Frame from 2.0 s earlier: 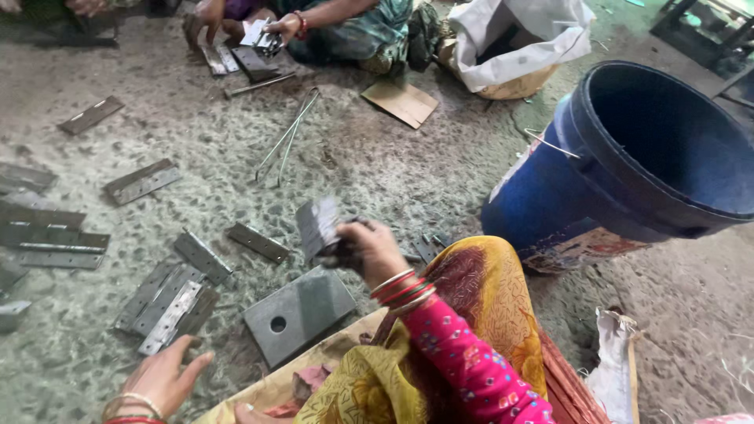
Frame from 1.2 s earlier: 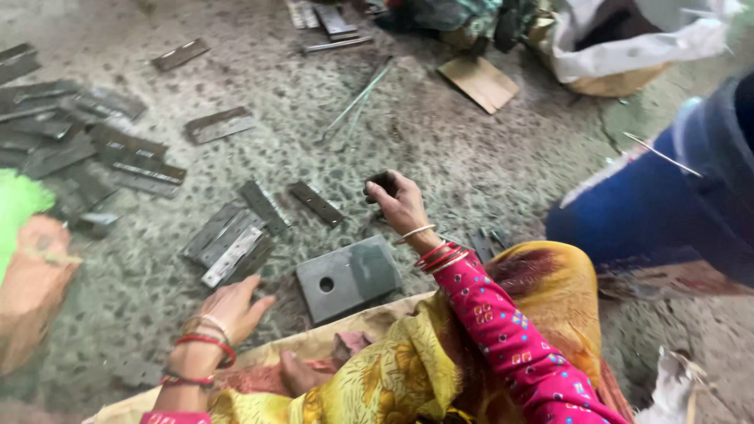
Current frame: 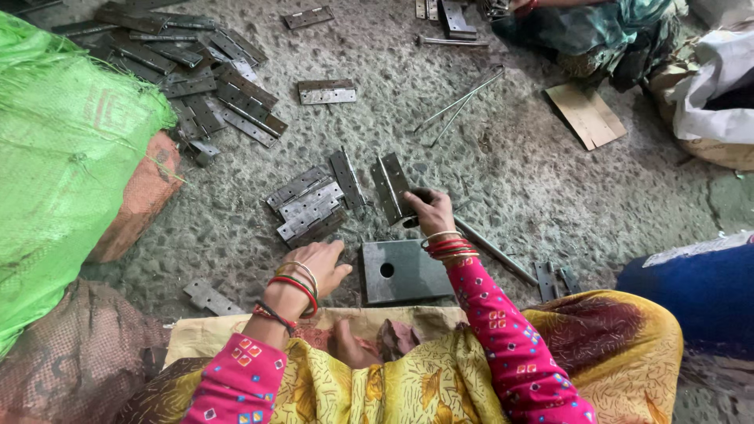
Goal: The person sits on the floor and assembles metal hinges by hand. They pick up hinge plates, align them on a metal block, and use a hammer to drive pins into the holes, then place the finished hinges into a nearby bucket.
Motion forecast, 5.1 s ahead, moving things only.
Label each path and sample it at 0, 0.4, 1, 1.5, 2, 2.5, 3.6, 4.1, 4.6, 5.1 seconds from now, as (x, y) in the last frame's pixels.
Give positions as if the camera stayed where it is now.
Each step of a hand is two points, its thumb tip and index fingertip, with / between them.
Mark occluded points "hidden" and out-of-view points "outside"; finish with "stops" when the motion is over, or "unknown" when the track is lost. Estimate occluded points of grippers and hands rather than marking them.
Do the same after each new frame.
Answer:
steel butt hinge: (392, 188) (394, 242) (436, 228) outside hidden hidden hidden hidden hidden hidden
steel butt hinge: (346, 179) (346, 179) (346, 179) (346, 179) (346, 179) (341, 173) (398, 239) (398, 243) (401, 229) (405, 226)
left hand: (349, 268)/(334, 255) (350, 266)/(336, 253) (337, 267)/(328, 245) (304, 272)/(300, 251) (337, 270)/(324, 253) (345, 269)/(331, 260) stops
right hand: (407, 197)/(404, 196) (408, 244)/(406, 244) (454, 236)/(446, 238) outside (470, 201)/(463, 199) (342, 206)/(357, 186) (400, 220)/(413, 221) (398, 231)/(420, 236) (406, 233)/(411, 225) (410, 228)/(415, 225)

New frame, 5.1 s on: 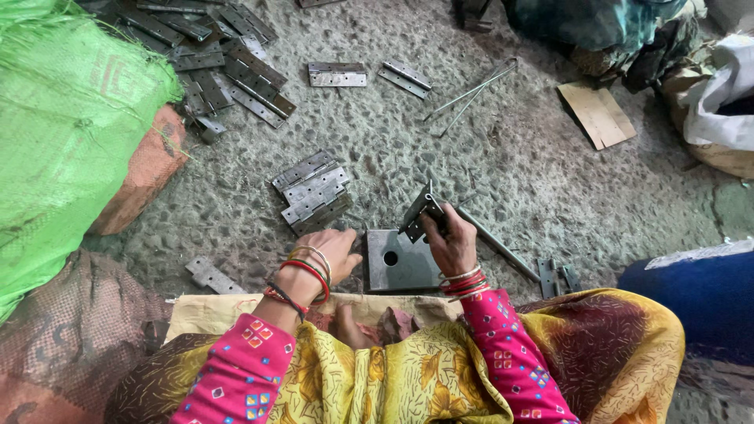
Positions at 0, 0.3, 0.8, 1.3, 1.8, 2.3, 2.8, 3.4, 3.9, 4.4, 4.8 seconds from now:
steel butt hinge: (421, 212) (413, 215) (405, 219) (399, 223) (397, 218) (393, 213) (404, 215) (382, 212) stops
right hand: (425, 214)/(430, 212) (414, 221)/(418, 215) (404, 224)/(408, 225) (398, 229)/(400, 229) (400, 230)/(403, 229) (399, 232)/(399, 231) (404, 226)/(401, 224) (390, 229)/(392, 231) (393, 227)/(394, 228) (387, 227)/(390, 227) (390, 222)/(393, 221)

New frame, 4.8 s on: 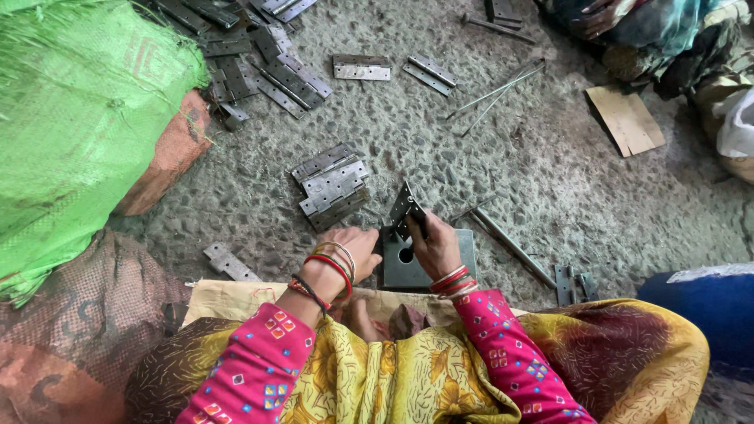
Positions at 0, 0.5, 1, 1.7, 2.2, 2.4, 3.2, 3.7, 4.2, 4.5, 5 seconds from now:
steel butt hinge: (405, 211) (408, 207) (410, 205) (428, 221) (731, 180) outside hidden hidden hidden hidden hidden
two-pronged wire hook: (496, 95) (496, 95) (496, 95) (496, 95) (496, 95) (496, 95) (496, 95) (496, 95) (477, 108) (415, 187) (400, 234)
left hand: (379, 257)/(368, 244) (380, 259)/(368, 247) (378, 257)/(367, 246) (375, 251)/(365, 234) (333, 248)/(335, 229) (335, 250)/(331, 230) (380, 253)/(368, 238) (380, 248)/(367, 239) (375, 249)/(361, 241) (381, 254)/(366, 225) (397, 236)/(393, 240)
right hand: (409, 217)/(411, 216) (412, 217)/(410, 214) (416, 212)/(414, 210) (447, 212)/(442, 220) outside/(744, 197) outside (462, 231)/(468, 226) (453, 138)/(471, 121) (446, 144)/(454, 139) (390, 222)/(391, 213) (423, 254)/(423, 234)

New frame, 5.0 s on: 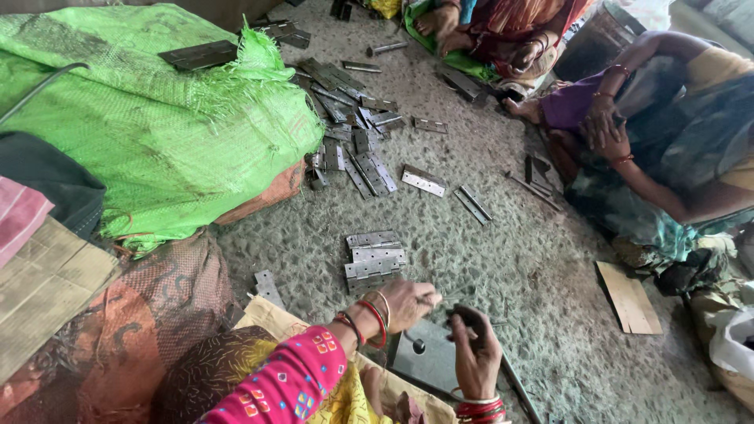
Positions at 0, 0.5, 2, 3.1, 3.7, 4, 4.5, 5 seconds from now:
two-pronged wire hook: (434, 304) (414, 277) (332, 93) (410, 250) (388, 106) (392, 137) (389, 142) (393, 161)
bunch of steel hinges: (348, 127) (348, 127) (356, 123) (381, 207) (367, 218) stops
left hand: (437, 299)/(431, 303) (391, 222)/(404, 255) (412, 307)/(405, 297) (412, 318)/(403, 298) (406, 312)/(402, 293) (406, 309)/(401, 293) (413, 305)/(405, 296) (411, 301)/(406, 284)
right hand: (455, 322)/(459, 305) (452, 333)/(464, 319) (370, 139)/(357, 116) (459, 314)/(444, 283) (409, 154)/(403, 127) (413, 197)/(405, 167) (416, 198)/(407, 168) (415, 228)/(405, 192)

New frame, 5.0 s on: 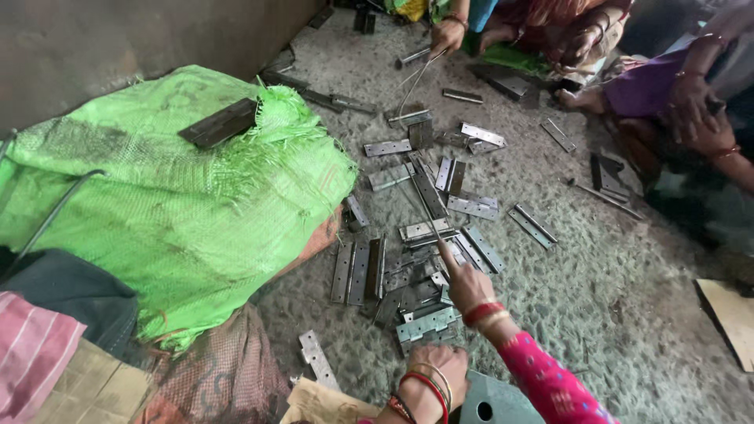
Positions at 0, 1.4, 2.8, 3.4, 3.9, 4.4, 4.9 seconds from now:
two-pronged wire hook: (426, 203) (447, 222) (461, 179) (470, 278) (454, 218) (497, 314) (539, 292)
bunch of steel hinges: (406, 269) (399, 260) (403, 275) (407, 271) (396, 280) stops
right hand: (459, 278)/(444, 239) (498, 314)/(491, 278) (494, 246)/(483, 211) (520, 376)/(505, 330) (497, 310)/(493, 279) outside/(543, 390) (548, 378)/(562, 349)

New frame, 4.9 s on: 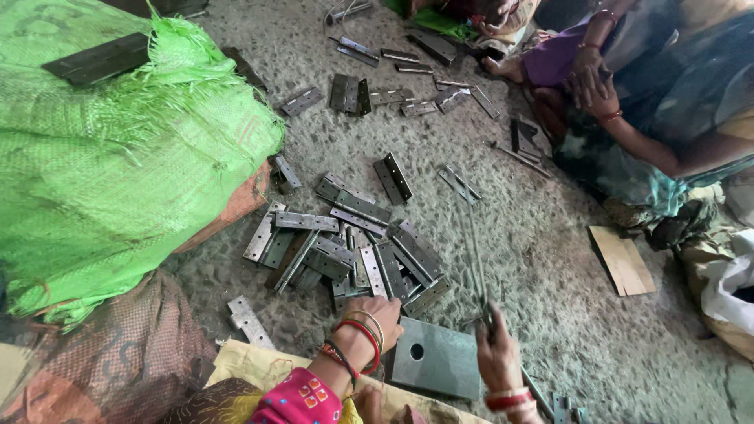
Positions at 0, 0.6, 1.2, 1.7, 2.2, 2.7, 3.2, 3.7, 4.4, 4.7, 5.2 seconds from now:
two-pronged wire hook: (474, 250) (441, 284) (454, 238) (463, 267) (395, 227) (440, 267) (377, 250) (382, 251) (351, 286) (383, 294) (523, 236)
steel butt hinge: (392, 179) (392, 179) (392, 179) (392, 179) (375, 194) (357, 215) (357, 215) hidden hidden hidden hidden
narrow steel hinge: (459, 185) (455, 206) (446, 212) (457, 270) stops
bunch of steel hinges: (348, 245) (348, 245) (348, 245) (348, 245) (348, 245) (348, 245) (348, 245) (341, 260) (350, 276) (367, 283) (367, 283)
left hand: (401, 329)/(389, 313) (402, 327)/(388, 309) (402, 324)/(389, 307) (403, 328)/(389, 312) (399, 322)/(392, 308) (395, 329)/(387, 319) (402, 326)/(394, 314) (398, 325)/(393, 317) (397, 321)/(389, 316) (416, 309)/(404, 300) (412, 320)/(400, 306)
right hand: (481, 326)/(492, 299) (458, 362)/(468, 330) (462, 311)/(469, 286) (492, 361)/(498, 326) (421, 310)/(424, 275) (476, 368)/(482, 334) (423, 343)/(419, 305) (434, 348)/(433, 316) (450, 379)/(419, 340) (446, 387)/(440, 357) (535, 293)/(557, 278)

